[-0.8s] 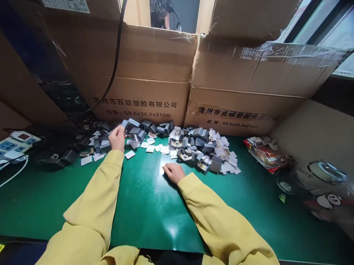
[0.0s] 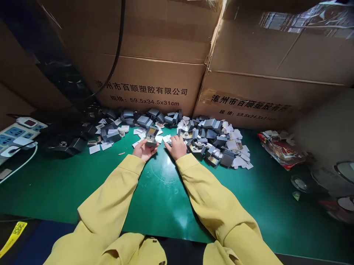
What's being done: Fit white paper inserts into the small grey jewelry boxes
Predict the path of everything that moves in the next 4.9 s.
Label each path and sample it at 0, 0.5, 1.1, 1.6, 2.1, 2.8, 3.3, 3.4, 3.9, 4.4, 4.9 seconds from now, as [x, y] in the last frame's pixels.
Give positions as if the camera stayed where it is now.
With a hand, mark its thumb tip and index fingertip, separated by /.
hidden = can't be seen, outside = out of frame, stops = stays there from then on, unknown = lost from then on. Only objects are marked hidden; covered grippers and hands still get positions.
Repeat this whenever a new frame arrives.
small grey jewelry box: [151, 136] [159, 142] [163, 145] [165, 145] [165, 145] [165, 145] [166, 144] [166, 145] [164, 144] [166, 144] [163, 144]
white paper insert: [167, 139] [171, 138] [163, 149] [162, 148] hidden hidden hidden hidden hidden hidden [162, 146]
left hand: [148, 139]/[153, 138] [156, 146]/[160, 141] [160, 150]/[163, 144] [162, 150]/[164, 144] [162, 150]/[165, 144] [163, 150]/[165, 144] [163, 150]/[166, 143] [163, 150]/[166, 143] [161, 149]/[164, 142] [164, 150]/[166, 142] [160, 147]/[161, 140]
right hand: [166, 143]/[170, 140] [174, 141]/[170, 137] [164, 149]/[160, 150] [164, 148]/[162, 148] [163, 148]/[165, 147] [164, 148]/[163, 147] [163, 148]/[165, 146] [163, 148]/[165, 146] [162, 148]/[164, 146] [164, 146]/[164, 145] [169, 143]/[166, 142]

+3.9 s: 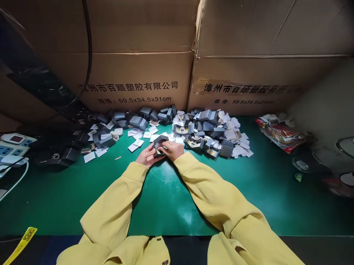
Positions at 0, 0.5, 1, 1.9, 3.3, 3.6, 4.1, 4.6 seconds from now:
small grey jewelry box: [160, 144] [162, 143] [158, 143] [117, 140] [158, 146] [161, 148] [165, 147] [167, 148]
white paper insert: hidden hidden [138, 143] [137, 138] [169, 151] [170, 151] [171, 148] [167, 145]
left hand: [157, 149]/[160, 142] [160, 150]/[162, 140] [155, 147]/[156, 139] [110, 140]/[117, 137] [154, 145]/[161, 143] [156, 146]/[162, 143] [161, 149]/[166, 144] [163, 149]/[167, 144]
right hand: [158, 147]/[161, 145] [160, 146]/[161, 144] [165, 141]/[162, 141] [137, 148]/[138, 146] [176, 151]/[173, 151] [174, 153]/[173, 146] [178, 149]/[174, 147] [173, 145]/[169, 143]

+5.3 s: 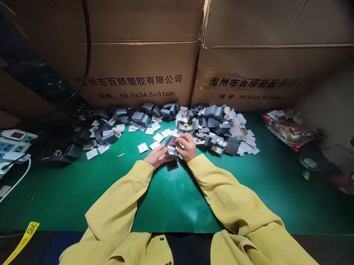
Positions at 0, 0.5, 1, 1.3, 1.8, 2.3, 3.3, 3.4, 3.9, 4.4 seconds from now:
small grey jewelry box: [173, 148] [174, 150] [167, 153] [160, 150] [95, 151] [101, 149] [170, 150] [169, 150] [166, 153] [175, 155]
small grey jewelry box: [107, 136] [107, 136] [107, 136] [107, 136] [111, 139] [114, 143] [133, 150] stops
left hand: [168, 147]/[172, 144] [170, 153]/[174, 145] [167, 145]/[172, 144] [162, 144]/[166, 143] [84, 143]/[97, 140] [95, 142]/[98, 144] [168, 142]/[172, 141] [168, 142]/[173, 141] [166, 144]/[173, 145] [175, 155]/[178, 148]
right hand: [176, 142]/[175, 143] [174, 143]/[176, 142] [172, 148]/[167, 141] [170, 150]/[165, 141] [126, 144]/[119, 138] [122, 143]/[117, 141] [181, 137]/[177, 136] [182, 137]/[178, 134] [178, 140]/[175, 137] [177, 144]/[175, 141]

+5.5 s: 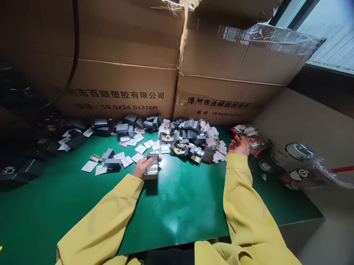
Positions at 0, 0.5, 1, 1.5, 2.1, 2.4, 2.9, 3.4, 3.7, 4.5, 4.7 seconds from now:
small grey jewelry box: [152, 166] [142, 158] [144, 161] [137, 160] [141, 158] [142, 159] [145, 161] stops
left hand: [155, 157]/[159, 158] [142, 150]/[148, 150] [143, 152]/[149, 153] [136, 150]/[144, 149] [141, 151]/[145, 150] [142, 150]/[147, 151] [146, 152]/[150, 152] [147, 153]/[152, 154] [147, 153]/[151, 154] [149, 156]/[149, 154] [149, 160]/[147, 149]
right hand: [231, 131]/[227, 132] [166, 140]/[163, 142] [163, 119]/[166, 121] [158, 148]/[161, 149] [159, 157]/[160, 148] [157, 159]/[158, 147] [158, 159]/[158, 146] [158, 161]/[156, 152] [158, 161]/[155, 150] [159, 159]/[159, 151] [159, 158]/[159, 151]

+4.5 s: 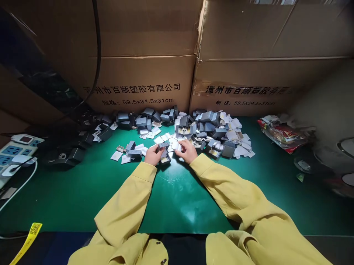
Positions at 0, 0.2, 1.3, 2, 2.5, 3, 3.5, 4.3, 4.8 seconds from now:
small grey jewelry box: [164, 154] [163, 154] [162, 153] [168, 154] [170, 154] [170, 157] stops
white paper insert: [176, 146] [176, 145] [175, 145] [177, 144] [178, 142] [170, 153] [170, 156] [169, 156] hidden
left hand: [166, 149]/[166, 146] [166, 152]/[164, 142] [159, 155]/[161, 143] [160, 155]/[160, 155] [164, 159]/[162, 158] [166, 160]/[167, 149] [166, 159]/[170, 153] [166, 161]/[168, 154] [168, 162]/[166, 160]
right hand: [176, 151]/[175, 144] [175, 150]/[175, 143] [175, 151]/[175, 143] [176, 149]/[176, 142] [177, 149]/[177, 138] [172, 160]/[168, 150] [173, 163]/[169, 151] [170, 161]/[167, 153] [172, 162]/[169, 159]

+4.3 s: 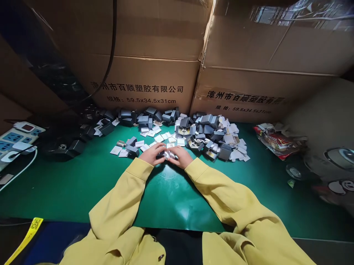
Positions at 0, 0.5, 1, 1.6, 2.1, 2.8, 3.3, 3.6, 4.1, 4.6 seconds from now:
small grey jewelry box: [168, 155] [168, 157] [167, 157] [165, 158] [165, 157] [174, 158] stops
left hand: [165, 158]/[167, 152] [166, 160]/[165, 157] [166, 159]/[165, 156] [165, 160]/[164, 156] [167, 159]/[167, 151] [173, 162]/[178, 151] [175, 164]/[177, 150] [176, 165]/[178, 151] [177, 165]/[180, 152] [175, 166]/[181, 153]
right hand: [168, 159]/[166, 151] [170, 160]/[167, 157] [169, 160]/[167, 159] [167, 161]/[166, 160] [167, 165]/[163, 157] [176, 154]/[175, 151] [174, 172]/[174, 162] [174, 171]/[175, 164] [175, 169]/[175, 165] [176, 173]/[176, 166]

